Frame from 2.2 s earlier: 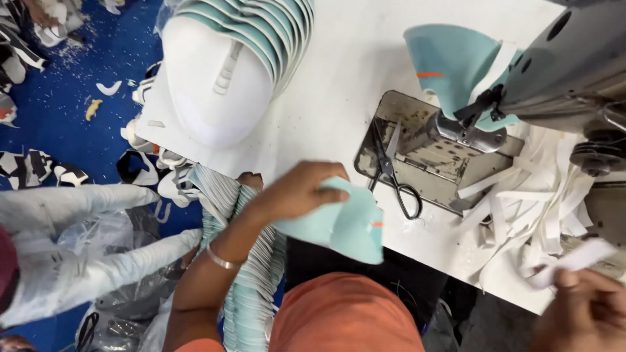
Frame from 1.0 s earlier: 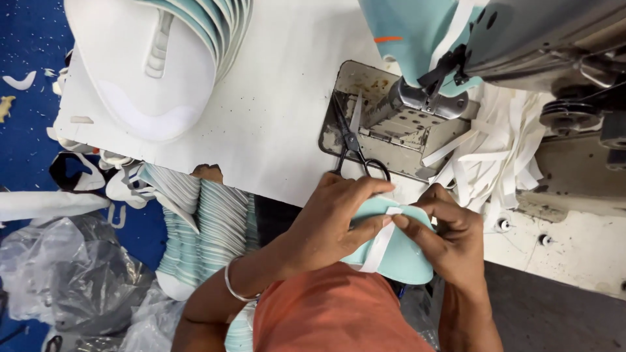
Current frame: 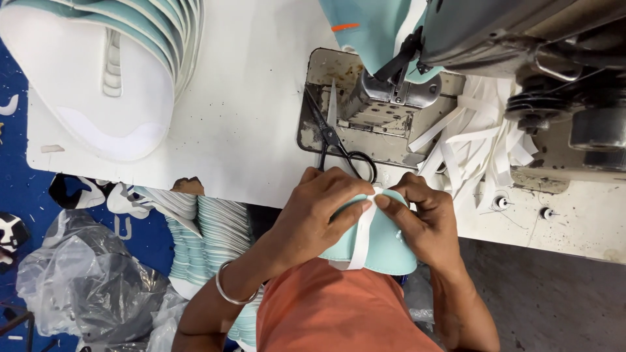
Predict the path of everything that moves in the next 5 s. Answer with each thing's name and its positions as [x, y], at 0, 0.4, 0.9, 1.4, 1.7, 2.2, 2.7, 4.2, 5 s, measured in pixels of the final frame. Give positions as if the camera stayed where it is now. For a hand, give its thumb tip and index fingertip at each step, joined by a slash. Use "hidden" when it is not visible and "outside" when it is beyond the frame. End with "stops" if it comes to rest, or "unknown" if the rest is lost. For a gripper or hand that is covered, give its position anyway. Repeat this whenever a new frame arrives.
teal and white shoe upper: [372, 29] [372, 29] [372, 29] [372, 29] [372, 29] [372, 29] [372, 29] [301, 66] [315, 41]
teal and white shoe upper: [374, 237] [375, 222] [398, 133] [395, 139] [388, 135] [395, 130] [392, 123] [424, 121] [441, 105]
white fabric strip: [362, 235] [361, 220] [388, 124] [383, 129] [376, 121] [379, 153] [399, 127] [430, 84] [457, 71]
black scissors: [330, 136] [330, 136] [330, 136] [330, 136] [330, 136] [330, 136] [330, 136] [330, 136] [322, 152]
left hand: [369, 210]/[372, 190] [369, 195]/[373, 177] [387, 99]/[385, 73] [386, 90]/[376, 71] [374, 98]/[367, 72] [368, 138]/[396, 115] [388, 148]/[392, 130] [387, 100]/[386, 86] [305, 71]/[300, 53]
right hand: [380, 202]/[380, 206] [381, 187]/[382, 191] [399, 80]/[413, 56] [394, 90]/[408, 82] [405, 140]/[442, 88] [428, 175]/[413, 105] [431, 159]/[416, 88] [472, 96]/[492, 76] [340, 180]/[357, 144]

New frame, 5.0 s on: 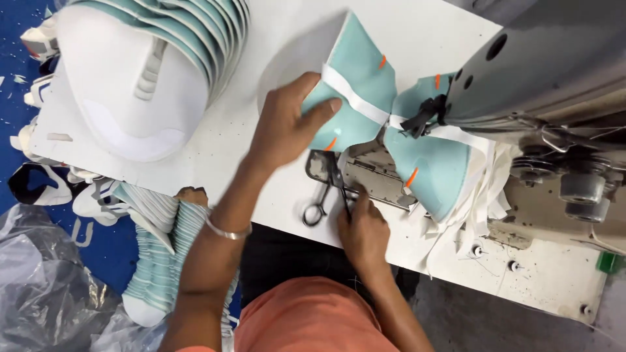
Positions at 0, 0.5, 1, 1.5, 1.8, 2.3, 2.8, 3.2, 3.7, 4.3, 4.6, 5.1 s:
teal and white shoe upper: [347, 88] [348, 76] [352, 63] hidden hidden hidden hidden hidden hidden hidden hidden hidden
teal and white shoe upper: [438, 156] [438, 156] [438, 156] [439, 152] [412, 89] [402, 74] [418, 75] stops
teal and white shoe upper: [135, 83] [135, 83] [135, 83] [135, 83] [135, 83] [135, 83] [148, 86] [152, 97] [260, 185] [264, 147] [261, 149] [227, 189]
white fabric strip: [460, 135] [460, 135] [460, 135] [462, 126] [413, 130] [425, 112] [437, 92] [447, 75] stops
white fabric strip: hidden hidden hidden hidden hidden hidden hidden hidden hidden [382, 234] [359, 221] [324, 201]
black scissors: [333, 181] [360, 200] [364, 182] [352, 177] stops
left hand: [343, 110]/[339, 95] [349, 111]/[351, 86] [352, 103]/[357, 76] [408, 103]/[437, 79] [404, 142]/[408, 117] [403, 129]/[408, 97] [207, 119]/[158, 81] [221, 141]/[179, 94] [284, 184]/[265, 166] [229, 148]/[208, 111] [202, 142]/[190, 137] [172, 186]/[166, 162]
right hand: [342, 209]/[362, 179] [351, 242]/[355, 220] [347, 220]/[346, 191] [417, 214]/[478, 199] [474, 166]/[488, 143] [435, 170]/[427, 126] [479, 199]/[482, 193] [509, 164]/[506, 160] [569, 212]/[548, 203] [371, 236]/[366, 225] [304, 210]/[296, 203] [330, 179]/[329, 176]

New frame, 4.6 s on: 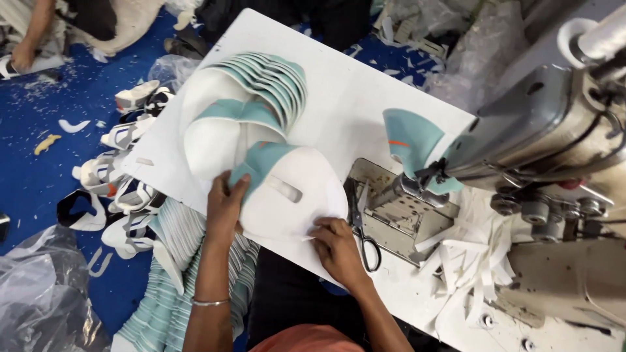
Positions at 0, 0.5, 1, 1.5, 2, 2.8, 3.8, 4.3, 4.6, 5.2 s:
teal and white shoe upper: [289, 191] [261, 210] [375, 284] [377, 287] [382, 299] [383, 296] [409, 204] [412, 197] [405, 201] [416, 195]
white fabric strip: [362, 263] [332, 245] [444, 346] [389, 324] [380, 310] [382, 307] [406, 214] [409, 206] [401, 210] [416, 184]
left hand: [247, 176]/[235, 173] [234, 191]/[232, 176] [369, 261]/[371, 254] [379, 287]/[386, 264] [380, 286]/[381, 257] [384, 284]/[382, 263] [408, 192]/[407, 180] [410, 189]/[402, 180] [406, 191]/[400, 177] [407, 216]/[414, 205]
right hand: [317, 244]/[312, 236] [341, 225]/[340, 223] [458, 323]/[463, 328] [384, 299]/[383, 305] [396, 294]/[397, 283] [392, 289]/[398, 287] [414, 197]/[435, 189] [419, 188]/[428, 181] [418, 208]/[444, 213] [428, 252]/[424, 199]

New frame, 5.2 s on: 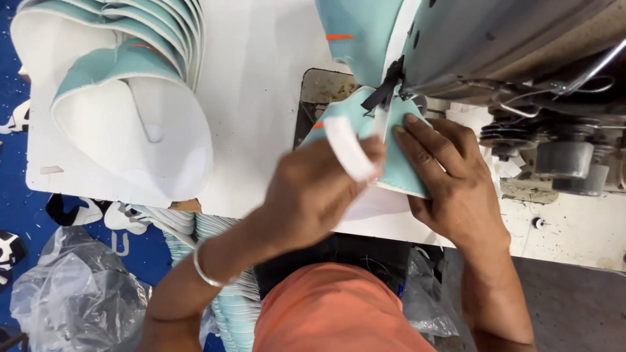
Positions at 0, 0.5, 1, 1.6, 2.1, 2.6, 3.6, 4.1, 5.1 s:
teal and white shoe upper: [364, 37] [364, 37] [364, 30] [349, 11] [316, 64] [328, 44] [312, 63] [288, 58] outside
teal and white shoe upper: [372, 152] [368, 149] [365, 157] [360, 158] [438, 141] [436, 126] [435, 147] [435, 147] [376, 65]
white fabric strip: [401, 31] [401, 31] [392, 27] [391, 4] [322, 85] [322, 55] [331, 83] [336, 90] hidden
white fabric strip: [357, 152] [382, 171] [388, 133] [380, 136] [438, 103] [440, 89] [451, 103] [451, 103] [385, 111]
black scissors: [324, 172] [324, 172] [324, 172] [324, 172] [324, 172] [324, 172] [334, 183] [354, 180] [327, 176]
left hand: [370, 176]/[377, 156] [371, 187]/[376, 173] [375, 171]/[381, 157] [358, 134]/[378, 91] [396, 133]/[391, 101] [392, 113]/[385, 95] [290, 97]/[276, 80] [297, 106]/[291, 87] [375, 119]/[378, 87]
right hand: [419, 192]/[399, 128] [419, 187]/[401, 118] [414, 172]/[407, 110] [385, 150]/[414, 128] [617, 12]/outside unknown

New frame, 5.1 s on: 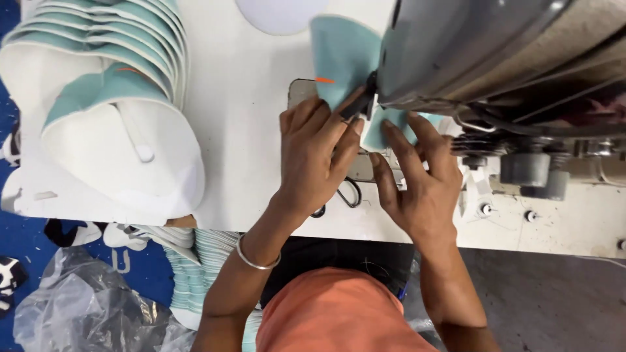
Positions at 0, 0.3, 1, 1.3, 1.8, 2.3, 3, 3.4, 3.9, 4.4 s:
teal and white shoe upper: [362, 78] [359, 76] [344, 65] stops
teal and white shoe upper: [125, 142] [125, 142] [125, 142] [145, 150] [204, 194] [241, 194] [331, 269] [358, 281] [364, 279] [363, 229]
white fabric strip: [370, 122] [371, 128] [371, 98] [370, 84] [369, 52] stops
white fabric strip: hidden hidden hidden hidden hidden hidden [354, 276] [349, 284] [355, 285] [353, 244]
left hand: [362, 129]/[364, 99] [358, 130]/[356, 104] [263, 167]/[222, 140] [228, 191]/[176, 159] [166, 170]/[124, 165] [198, 159]/[195, 143] [344, 245]/[339, 215] [352, 265]/[352, 220] [359, 259]/[355, 220] [355, 204]/[356, 186]
right hand: [376, 154]/[389, 125] [386, 156]/[389, 122] [400, 182]/[422, 150] [453, 136]/[460, 119] [455, 79]/[462, 71] [525, 155]/[517, 157] [362, 258]/[358, 258] [371, 257]/[370, 244] [375, 242]/[380, 249] [372, 194]/[374, 199]

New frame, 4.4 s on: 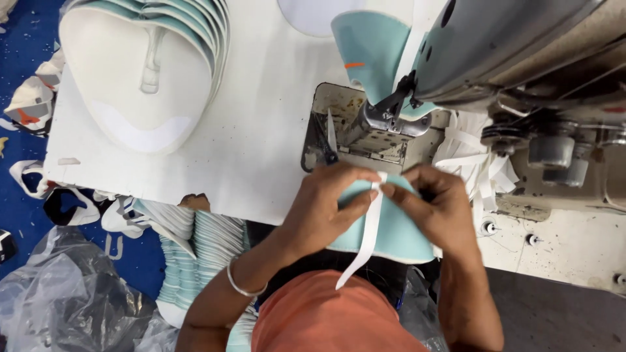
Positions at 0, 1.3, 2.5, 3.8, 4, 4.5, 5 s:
teal and white shoe upper: [377, 57] [377, 57] [377, 34] [383, 38] [331, 54] [316, 62] [311, 64]
teal and white shoe upper: [381, 220] [381, 166] [375, 158] [435, 175] [443, 150] [436, 152] [438, 157]
white fabric strip: [411, 49] [411, 49] [397, 30] [390, 41] [322, 73] [314, 87] [309, 92]
white fabric strip: [370, 235] [372, 175] [387, 123] [421, 131] [427, 117] [421, 109] [434, 114]
left hand: [375, 195]/[377, 178] [364, 146]/[366, 110] [388, 166]/[388, 150] [397, 141]/[402, 109] [393, 135]/[392, 107] [387, 126]/[383, 105] [386, 135]/[383, 111]
right hand: [388, 189]/[390, 194] [393, 194]/[429, 131] [417, 168]/[408, 109] [441, 147]/[438, 122] [449, 132]/[449, 109] [451, 121]/[462, 97] [404, 236]/[409, 234]

